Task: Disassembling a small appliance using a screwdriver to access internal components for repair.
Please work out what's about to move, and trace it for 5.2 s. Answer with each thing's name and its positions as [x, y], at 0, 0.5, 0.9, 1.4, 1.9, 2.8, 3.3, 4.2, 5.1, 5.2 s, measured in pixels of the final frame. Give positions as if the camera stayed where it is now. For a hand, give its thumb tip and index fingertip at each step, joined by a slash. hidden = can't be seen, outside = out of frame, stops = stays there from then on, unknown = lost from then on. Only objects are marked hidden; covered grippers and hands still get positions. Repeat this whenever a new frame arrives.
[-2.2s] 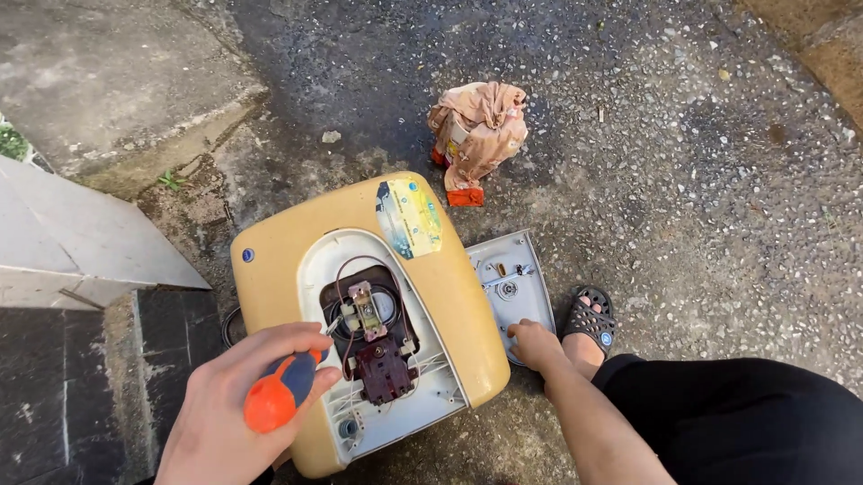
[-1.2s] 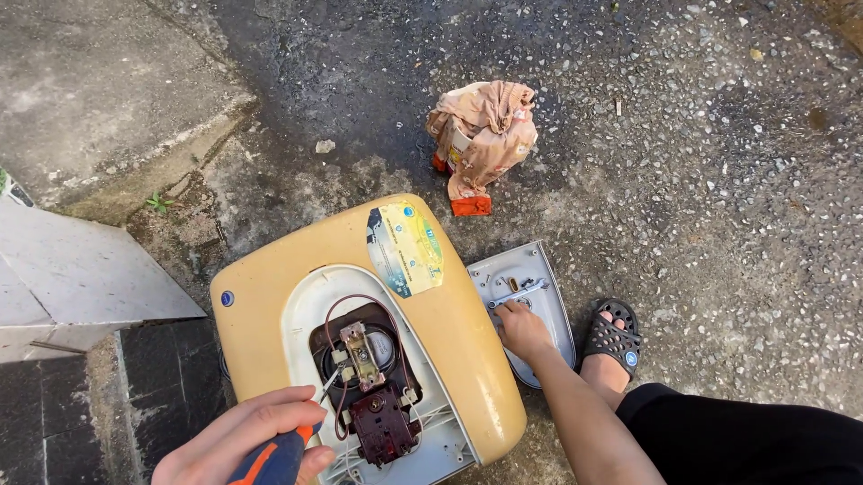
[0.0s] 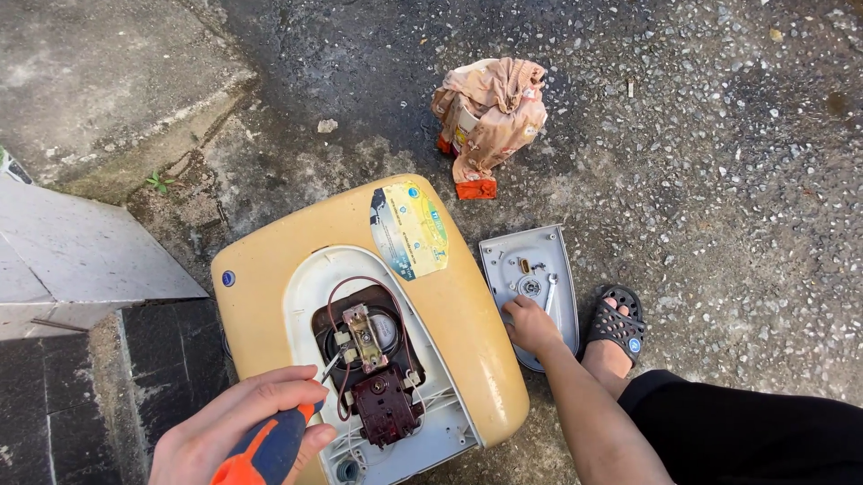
orange and blue screwdriver: [283, 434] [283, 428] [284, 427] [294, 420] [303, 408] [306, 403] [309, 408] [316, 398] stops
left hand: [329, 429]/[326, 404] [325, 420]/[323, 403] [327, 419]/[325, 404] [332, 412]/[330, 397] [335, 403]/[337, 388] [339, 403]/[340, 385] [346, 406]/[342, 390] [354, 407]/[348, 371] stops
right hand: [506, 323]/[506, 313] [512, 320]/[504, 314] [532, 268]/[534, 256] [549, 284]/[551, 267] [540, 272]/[545, 267] [518, 254]/[520, 255] [549, 241]/[541, 257] [536, 360]/[561, 340] [546, 328]/[548, 329] [549, 330]/[546, 328]

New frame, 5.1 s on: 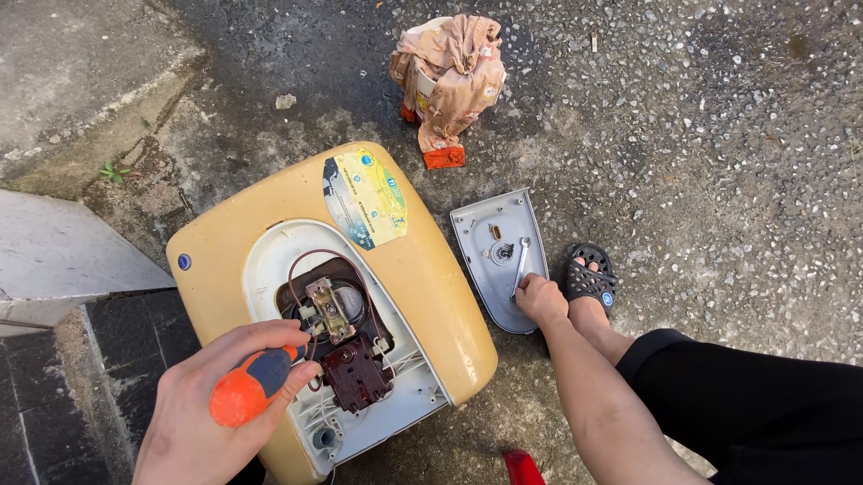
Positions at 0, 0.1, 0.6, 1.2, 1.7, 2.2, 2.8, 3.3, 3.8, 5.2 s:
orange and blue screwdriver: [272, 369] [271, 368] [267, 369] [269, 366] [274, 366] [271, 371] [187, 345] [30, 391] [180, 344] [148, 363]
small black plastic clamp: hidden hidden hidden hidden hidden hidden hidden outside [286, 361] hidden
left hand: [311, 373]/[301, 344] [311, 372]/[301, 344] [308, 372]/[299, 342] [310, 370]/[301, 343] [315, 372]/[305, 339] [314, 374]/[301, 344] [231, 347]/[226, 340] [72, 384]/[102, 408] [201, 340]/[200, 365] [175, 354]/[165, 383]
right hand: [520, 291]/[523, 292] [522, 292]/[520, 291] [507, 289]/[520, 286] [511, 283]/[523, 292] [525, 269]/[534, 287] [490, 272]/[488, 246] [518, 166]/[513, 176] [402, 367]/[399, 368] [363, 300]/[359, 295] [339, 316]/[341, 299]

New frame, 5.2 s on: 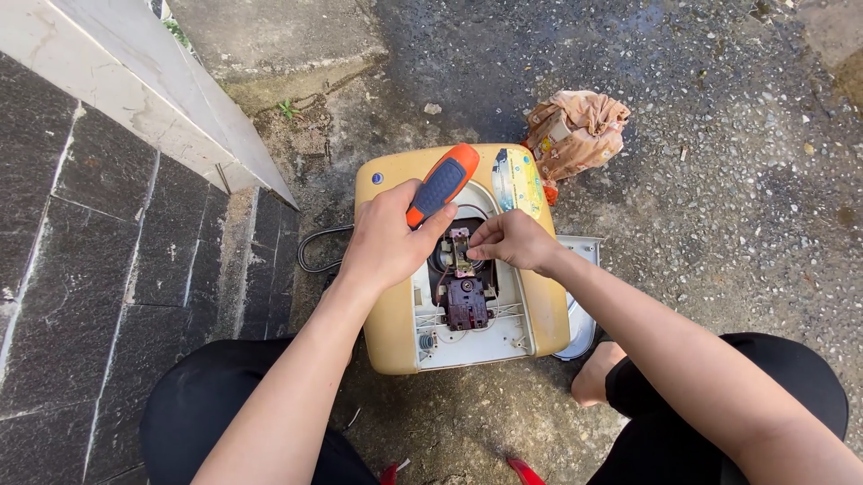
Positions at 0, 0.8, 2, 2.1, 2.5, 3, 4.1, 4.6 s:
orange and blue screwdriver: [427, 203] [426, 203] [470, 233] [479, 237] [481, 264] [455, 270] [464, 273] [465, 273]
small black plastic clamp: hidden hidden hidden hidden hidden [562, 281] hidden [586, 285]
left hand: [448, 203]/[426, 221] [448, 205]/[427, 221] [509, 256]/[491, 236] [517, 254]/[490, 245] [488, 277]/[478, 257] [465, 286]/[455, 274] [468, 286]/[462, 277] [468, 287]/[465, 277]
right hand: [469, 258]/[470, 249] [464, 281]/[463, 273] [483, 245]/[483, 235] [505, 230]/[505, 214] [617, 252]/[620, 251] [559, 288]/[561, 276] [565, 289]/[562, 294] [576, 301]/[565, 298]

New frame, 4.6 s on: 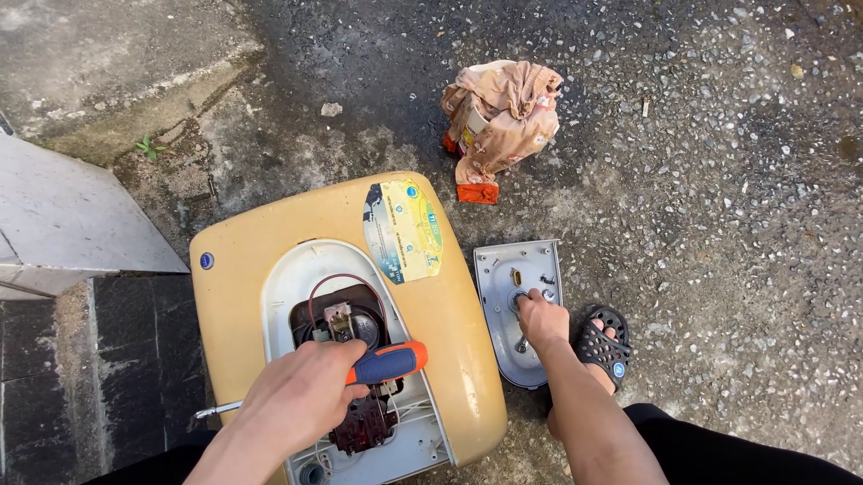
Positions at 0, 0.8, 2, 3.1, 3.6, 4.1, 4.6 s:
right hand: [537, 317]/[526, 313] [524, 306]/[522, 309] [528, 303]/[523, 311] [531, 313]/[524, 307] [537, 316]/[525, 308] [537, 315]/[526, 310] [521, 307]/[523, 311]

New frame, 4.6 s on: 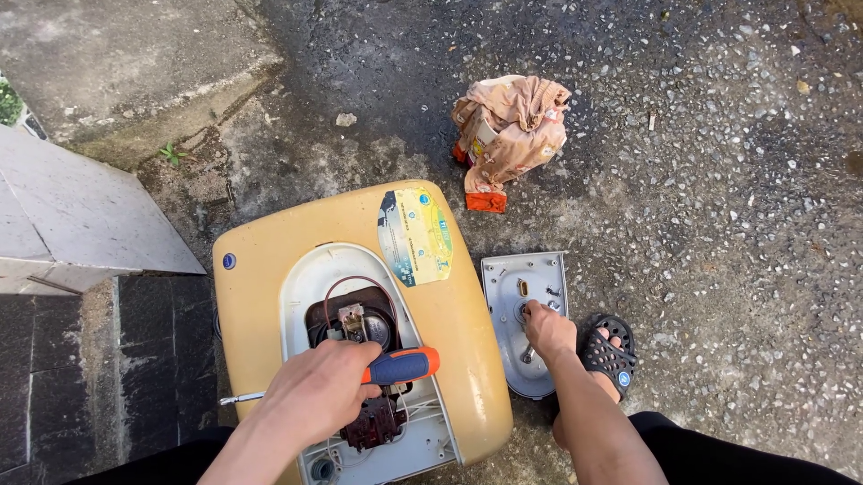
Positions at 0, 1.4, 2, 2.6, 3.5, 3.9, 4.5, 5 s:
orange and blue screwdriver: [365, 372] [365, 371] [363, 354] [351, 344] outside [45, 412] [263, 443] [244, 433]
grey plastic appliance cover: [525, 321] [525, 321] [527, 316] [538, 303] [609, 285] [434, 437] [404, 479] outside
left hand: [365, 391]/[364, 381] [367, 389]/[361, 380] [389, 375]/[370, 353] [363, 362]/[349, 355] outside/[75, 372] [62, 427]/[123, 373] outside/[316, 434] [295, 481]/[311, 430]
right hand: [529, 313]/[532, 317] [537, 317]/[531, 312] [554, 328]/[579, 332] [575, 324]/[583, 319] [713, 291]/[708, 290] [547, 382]/[534, 363] [496, 393]/[493, 384] [486, 395]/[494, 395]

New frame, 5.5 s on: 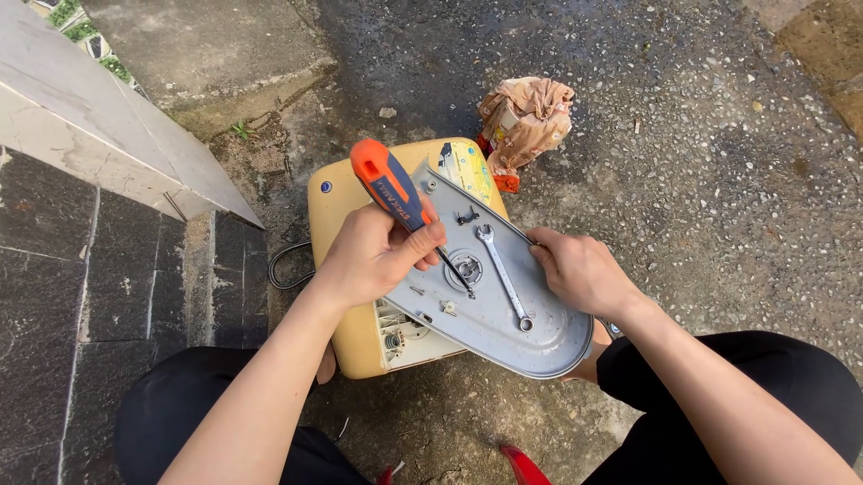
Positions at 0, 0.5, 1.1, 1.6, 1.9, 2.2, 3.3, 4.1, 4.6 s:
orange and blue screwdriver: [410, 212] [352, 177] [311, 178] [334, 181] [355, 173] [349, 168] [134, 165] [214, 190] [363, 198]
grey plastic appliance cover: [483, 276] [487, 259] [574, 220] [537, 269] [533, 260] stops
small silver screw: [472, 295] [473, 241] [445, 225] [451, 231] [467, 222] [470, 216] [285, 182] [341, 234] hidden
left hand: [441, 224]/[436, 222] [349, 153]/[366, 173] [295, 151]/[320, 167] [315, 160]/[335, 172] [340, 150]/[357, 166] [350, 148]/[362, 164] [132, 142]/[172, 146] [243, 173]/[257, 176] [392, 202]/[388, 203]
right hand: [535, 246]/[528, 249] [551, 233]/[541, 229] [611, 247]/[612, 244] [569, 287]/[568, 284] [567, 280]/[567, 284] [571, 161]/[553, 166] [439, 125]/[431, 156] [477, 285]/[476, 277] [462, 285]/[451, 272]

